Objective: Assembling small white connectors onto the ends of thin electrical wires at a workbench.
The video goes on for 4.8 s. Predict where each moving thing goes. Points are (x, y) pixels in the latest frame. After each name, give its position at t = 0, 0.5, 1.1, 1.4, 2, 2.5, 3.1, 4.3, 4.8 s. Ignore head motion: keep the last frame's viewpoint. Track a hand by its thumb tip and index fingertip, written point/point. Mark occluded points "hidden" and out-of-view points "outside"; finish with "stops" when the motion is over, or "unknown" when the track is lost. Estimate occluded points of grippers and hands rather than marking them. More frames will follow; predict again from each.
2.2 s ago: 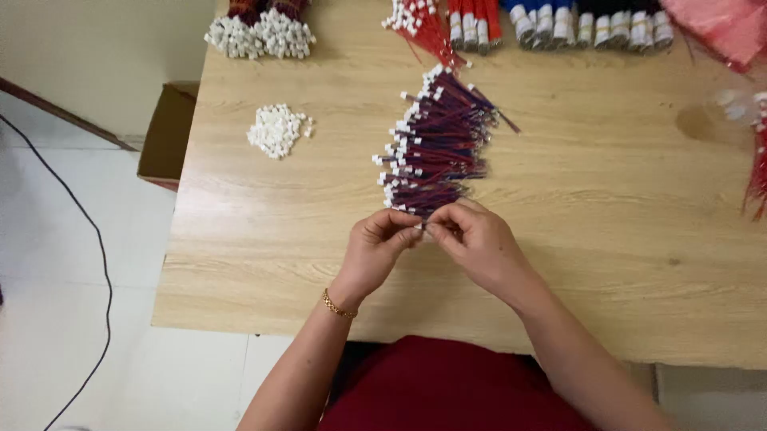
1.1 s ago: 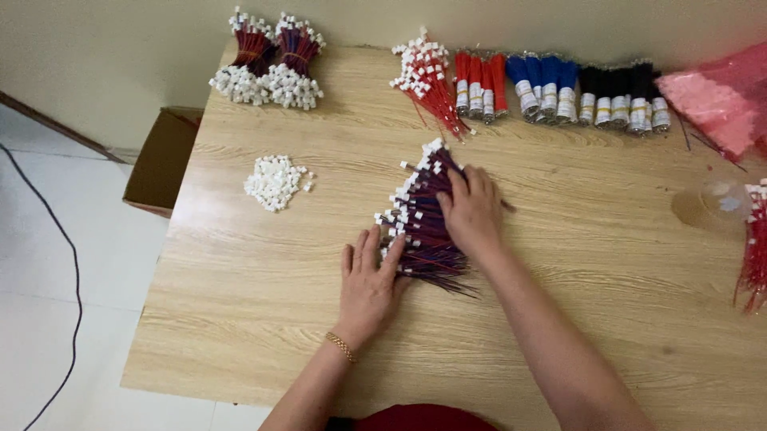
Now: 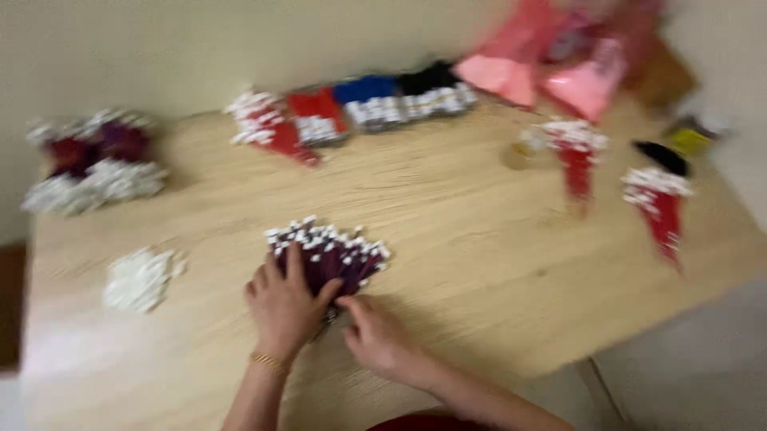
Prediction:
pile of red and blue wires with white connectors: (326, 263) (360, 253) (352, 254) (361, 257) (326, 265) stops
small white connector: hidden hidden hidden hidden hidden hidden hidden (164, 268) (138, 281)
left hand: (339, 279)/(292, 245) (357, 287)/(320, 224) (365, 305)/(324, 230) (365, 307)/(329, 236) (200, 276)/(132, 263) (187, 268)/(163, 240) (197, 265)/(176, 248) (151, 277)/(163, 268) (124, 288)/(135, 282)
right hand: (347, 329)/(339, 302) (355, 327)/(342, 308) (387, 278)/(384, 260) (413, 269)/(404, 249) (397, 298)/(388, 288) (362, 318)/(351, 308) (364, 318)/(353, 309) (362, 323)/(350, 314) (361, 324)/(348, 314)

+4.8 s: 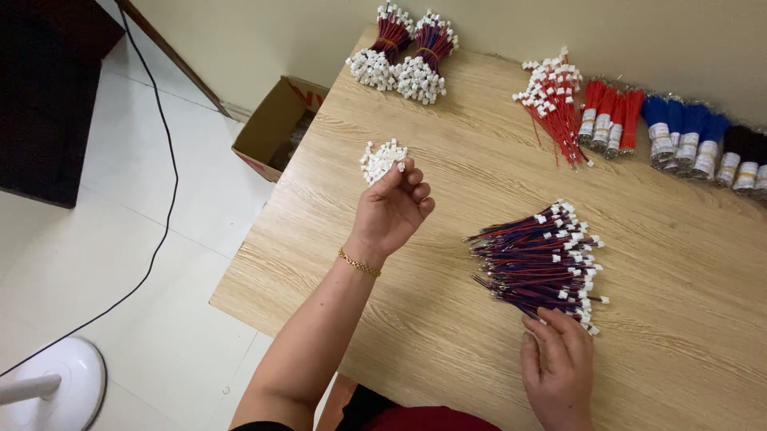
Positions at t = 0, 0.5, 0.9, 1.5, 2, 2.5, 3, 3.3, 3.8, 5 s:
pile of red and blue wires with white connectors: (541, 263) (541, 263) (541, 263) (541, 263) (541, 263) (541, 263) (545, 256) (548, 223) (557, 225) (557, 225)
pile of small white connectors: (383, 162) (383, 162) (383, 162) (383, 162) (383, 162) (406, 176) (419, 239) (402, 261) stops
small white connector: (401, 166) (405, 167) (422, 187) (413, 225) (414, 237) (414, 237) hidden hidden hidden hidden
left hand: (400, 167)/(407, 168) (402, 167)/(410, 167) (415, 188)/(426, 182) (407, 226)/(413, 219) (403, 218)/(406, 201) (425, 179)/(426, 161) (430, 250)/(437, 239) (416, 218)/(418, 196) (446, 218)/(450, 198) (514, 346)/(534, 323)
right hand: (532, 336)/(528, 319) (531, 336)/(528, 319) (533, 338)/(528, 322) (529, 337)/(524, 321) (529, 337)/(524, 321) (570, 318)/(569, 307) (514, 305)/(523, 281) (524, 265)/(533, 245) (588, 317)/(589, 306) (595, 336)/(597, 325)

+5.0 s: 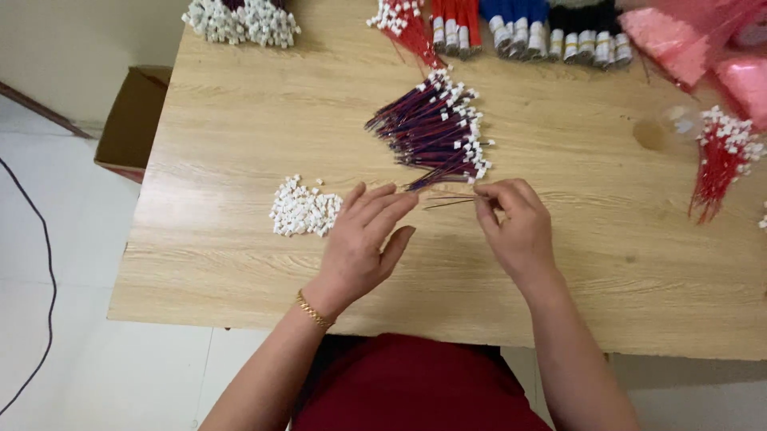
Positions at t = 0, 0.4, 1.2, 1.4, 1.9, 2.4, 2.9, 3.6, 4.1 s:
red and blue wire with white connector: (457, 200) (451, 225) (442, 230) (429, 236) (427, 226) (420, 232) (418, 231) (418, 235) (412, 232)
left hand: (412, 229)/(419, 199) (446, 241)/(454, 217) (402, 239)/(404, 239) (414, 241)/(415, 238) (399, 224)/(408, 224) (408, 230)/(409, 229) (409, 232)/(408, 225) (402, 232)/(403, 231) (398, 231)/(405, 232)
right hand: (479, 201)/(477, 190) (457, 227)/(462, 204) (489, 214)/(496, 197) (436, 237)/(431, 231) (437, 233)/(433, 233) (427, 234)/(425, 233) (426, 235)/(425, 234) (427, 230)/(423, 217) (417, 236)/(418, 236)

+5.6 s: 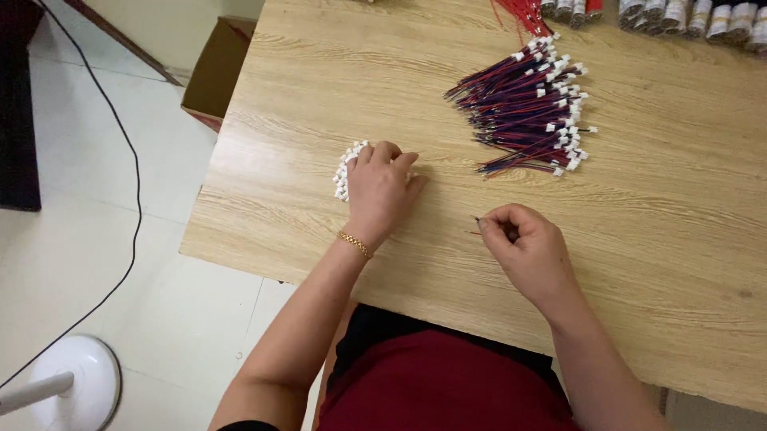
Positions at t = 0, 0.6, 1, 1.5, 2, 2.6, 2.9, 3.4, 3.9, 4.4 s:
red and blue wire with white connector: (481, 223) (486, 219) (493, 229) (491, 228) (489, 229) (485, 227) (484, 220) (493, 224) stops
small white connector: hidden (456, 191) (475, 220) (475, 220) (476, 222) (472, 217) (470, 215) (470, 214) (473, 218) (477, 221)
left hand: (420, 178)/(413, 160) (458, 193)/(459, 182) (464, 211)/(475, 206) (465, 211)/(474, 207) (467, 213)/(475, 208) (469, 218)/(474, 215) (463, 204)/(468, 204) (461, 203)/(467, 200) (466, 208)/(473, 205) (469, 218)/(475, 213)

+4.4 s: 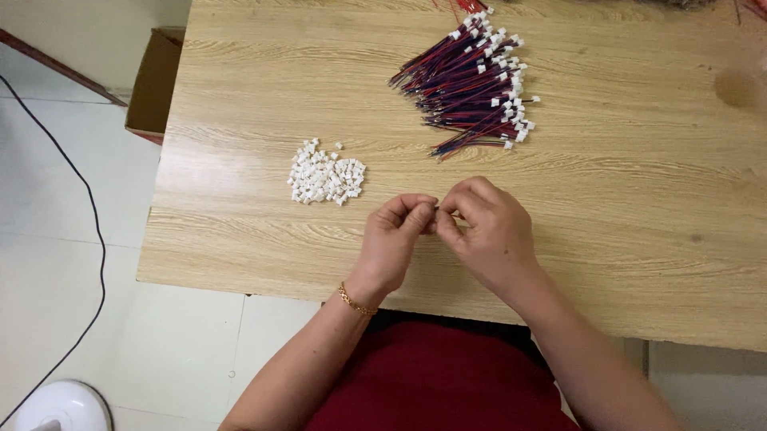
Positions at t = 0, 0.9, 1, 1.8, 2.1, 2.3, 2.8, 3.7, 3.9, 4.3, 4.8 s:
red and blue wire with white connector: (446, 212) (470, 216) (470, 215) (444, 235) stops
small white connector: (435, 207) hidden hidden hidden hidden (423, 226) hidden hidden hidden hidden hidden
red and blue wire with white connector: hidden hidden hidden (472, 125) (477, 130) (484, 128) (478, 194) (437, 195) stops
left hand: (428, 205)/(433, 199) (421, 210)/(424, 205) (422, 209)/(426, 201) (428, 193)/(436, 181) (425, 203)/(432, 190) (423, 193)/(427, 173) (476, 199)/(484, 183) (436, 201)/(436, 199) (431, 198)/(418, 160) (433, 198)/(433, 192) (427, 196)/(426, 195)
right hand: (441, 208)/(446, 217) (503, 118)/(500, 105) (502, 120)/(501, 110) (503, 128)/(500, 113) (510, 132)/(504, 114) (522, 122)/(515, 99) (490, 199)/(481, 166) (441, 200)/(440, 196) (449, 200)/(446, 197) (450, 199)/(446, 201) (447, 194)/(447, 195)

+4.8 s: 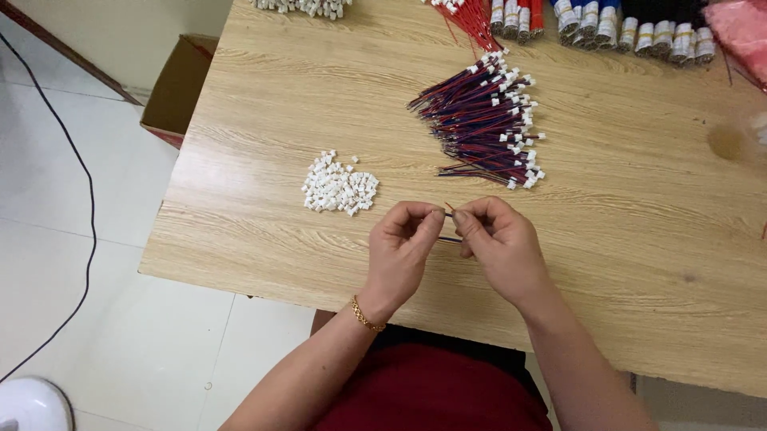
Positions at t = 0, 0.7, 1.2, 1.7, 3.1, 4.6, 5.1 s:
red and blue wire with white connector: (451, 213) (445, 219) (440, 222) (439, 220) (439, 222) (457, 231) (457, 238)
left hand: (440, 214)/(439, 214) (431, 217)/(439, 218) (429, 217)/(434, 220) (427, 214)/(435, 220) (422, 212)/(433, 221) (434, 228)/(444, 215) (438, 233)/(447, 226)
right hand: (459, 215)/(458, 216) (452, 221)/(451, 225) (449, 227)/(450, 229) (449, 226)/(448, 230) (447, 226)/(447, 233) (466, 236)/(464, 240) (466, 242)/(465, 248)

